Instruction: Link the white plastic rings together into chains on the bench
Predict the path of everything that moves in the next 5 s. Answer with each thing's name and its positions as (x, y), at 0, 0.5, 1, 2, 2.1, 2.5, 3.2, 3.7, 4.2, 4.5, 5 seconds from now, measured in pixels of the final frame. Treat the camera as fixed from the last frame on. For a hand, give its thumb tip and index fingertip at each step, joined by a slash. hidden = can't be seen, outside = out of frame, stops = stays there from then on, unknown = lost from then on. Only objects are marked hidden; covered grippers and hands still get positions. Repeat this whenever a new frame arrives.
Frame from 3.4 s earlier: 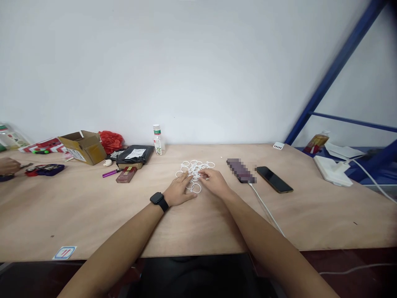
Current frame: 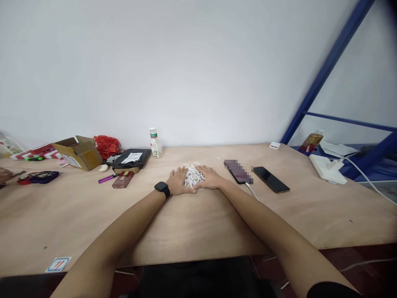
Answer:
pile of white plastic rings: (194, 176) (192, 172) (192, 170) (193, 166) stops
white plastic ring: hidden hidden hidden hidden hidden hidden hidden hidden hidden (201, 174) (193, 179)
left hand: (194, 191)/(189, 168) (192, 184)/(184, 165) (195, 180)/(184, 165) (191, 174)/(192, 175) (193, 177)/(193, 178) (191, 177)/(190, 177) (192, 179)/(190, 179) (187, 189)/(187, 187) (183, 189)/(185, 189) (175, 187)/(178, 188) (176, 185)/(175, 186)
right hand: (194, 189)/(194, 166) (196, 175)/(196, 164) (194, 178)/(196, 164) (195, 175)/(194, 178) (195, 175)/(194, 177) (193, 176)/(193, 180) (191, 179)/(193, 180) (203, 179)/(201, 177) (205, 179)/(202, 179) (201, 177)/(198, 178) (195, 183)/(193, 182)

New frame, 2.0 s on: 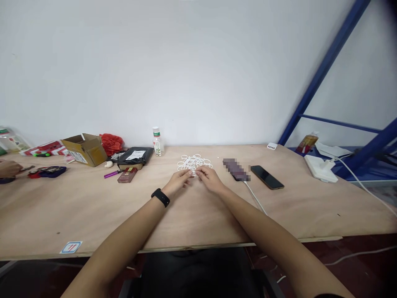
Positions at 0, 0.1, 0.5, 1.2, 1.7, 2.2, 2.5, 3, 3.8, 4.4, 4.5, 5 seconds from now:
white plastic ring: hidden hidden hidden hidden hidden hidden (201, 171) (194, 175) (191, 179) (194, 183) (194, 182) (182, 184)
left hand: (192, 170)/(193, 172) (194, 173)/(194, 174) (192, 173)/(191, 173) (193, 175)/(191, 175) (188, 184)/(188, 183) (184, 184)/(186, 185) (177, 183)/(179, 184) (177, 181)/(176, 182) (190, 179)/(191, 179) (192, 179)/(191, 181) (192, 178)/(191, 180) (177, 178)/(176, 180)
right hand: (196, 171)/(195, 174) (195, 170)/(194, 173) (194, 172)/(194, 176) (192, 174)/(194, 176) (203, 176)/(201, 174) (205, 176)/(202, 176) (201, 174)/(198, 174) (196, 179)/(193, 178) (195, 182)/(191, 177) (192, 179)/(192, 179) (192, 178)/(192, 178) (207, 171)/(204, 168)

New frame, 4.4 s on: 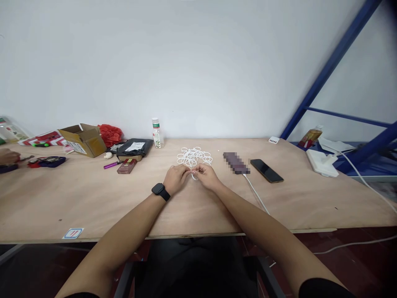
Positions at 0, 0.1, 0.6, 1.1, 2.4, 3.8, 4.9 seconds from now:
white plastic ring: (194, 175) (194, 174) (181, 176) hidden hidden hidden hidden
white plastic ring: hidden hidden (204, 165) (198, 167) (190, 173) hidden hidden
white plastic ring: hidden hidden hidden hidden hidden (206, 159) (189, 165)
left hand: (191, 171)/(190, 173) (191, 170)/(190, 172) (176, 170)/(176, 172) (183, 178)/(186, 174) (190, 171)/(190, 172) (186, 175)/(182, 176) (191, 169)/(191, 170)
right hand: (191, 171)/(192, 171) (191, 171)/(191, 170) (207, 164)/(204, 161) (202, 170)/(201, 171) (192, 171)/(192, 173) (208, 162)/(207, 163) (192, 169)/(191, 166)

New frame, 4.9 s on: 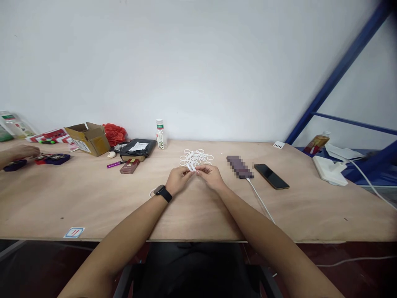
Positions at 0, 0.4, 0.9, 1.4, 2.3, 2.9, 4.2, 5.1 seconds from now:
white plastic ring: (192, 168) (194, 171) (193, 170) (184, 174) hidden hidden hidden hidden
white plastic ring: hidden hidden hidden (207, 165) (195, 170) (189, 172) hidden hidden
white plastic ring: hidden hidden hidden hidden hidden hidden (190, 173) (184, 184)
left hand: (194, 172)/(194, 173) (194, 173)/(194, 174) (193, 172)/(192, 172) (185, 180)/(185, 173) (195, 173)/(195, 173) (186, 174)/(186, 176) (191, 174)/(191, 176) (189, 177)/(188, 175)
right hand: (195, 172)/(194, 169) (195, 172)/(193, 170) (196, 171)/(194, 170) (209, 169)/(204, 165) (193, 173)/(192, 172) (197, 174)/(195, 171) (193, 174)/(190, 172) (194, 172)/(191, 171)

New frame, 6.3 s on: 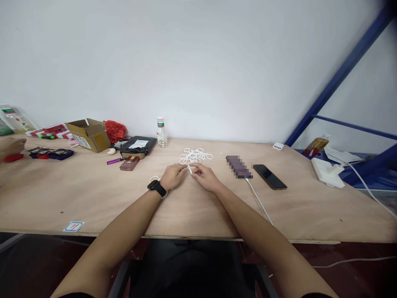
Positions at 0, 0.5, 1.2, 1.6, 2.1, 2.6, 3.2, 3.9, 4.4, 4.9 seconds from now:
white plastic ring: (190, 170) (191, 172) (180, 175) hidden hidden hidden hidden hidden hidden hidden
white plastic ring: hidden hidden hidden (196, 165) (197, 175) (190, 175) (180, 183) hidden hidden hidden
white plastic ring: hidden hidden hidden hidden hidden hidden (208, 157) (208, 157) (205, 166) (193, 174)
left hand: (187, 169)/(189, 168) (191, 170)/(190, 172) (182, 172)/(181, 174) (188, 183)/(188, 178) (188, 177)/(189, 175) (192, 176)/(190, 178) (186, 172)/(186, 171) (183, 181)/(186, 179) (191, 179)/(189, 174) (192, 172)/(191, 173)
right hand: (193, 175)/(189, 165) (191, 172)/(189, 170) (198, 169)/(195, 161) (196, 172)/(194, 162) (199, 177)/(194, 173) (193, 174)/(190, 174) (191, 176)/(188, 177) (208, 164)/(208, 154) (206, 169)/(204, 161) (193, 173)/(190, 170)

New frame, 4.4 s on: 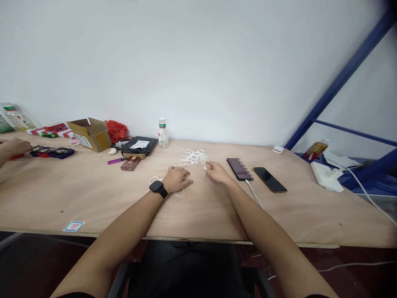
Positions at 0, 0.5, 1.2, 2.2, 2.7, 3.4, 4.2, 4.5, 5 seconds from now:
white plastic ring: (206, 167) (194, 175) (192, 174) hidden hidden hidden hidden hidden hidden
white plastic ring: hidden hidden hidden (197, 166) (192, 176) (184, 182) hidden hidden hidden
left hand: (193, 180)/(190, 175) (193, 173)/(193, 174) (190, 173)/(190, 173) (188, 175)/(189, 171) (191, 173)/(191, 174) (185, 168)/(181, 174) (184, 175)/(188, 174) (192, 174)/(193, 174) (191, 174)/(191, 176)
right hand: (207, 171)/(205, 162) (194, 174)/(192, 171) (200, 169)/(199, 167) (199, 169)/(196, 164) (193, 171)/(191, 173) (202, 171)/(200, 164) (198, 171)/(196, 167) (195, 173)/(191, 173) (193, 173)/(189, 175)

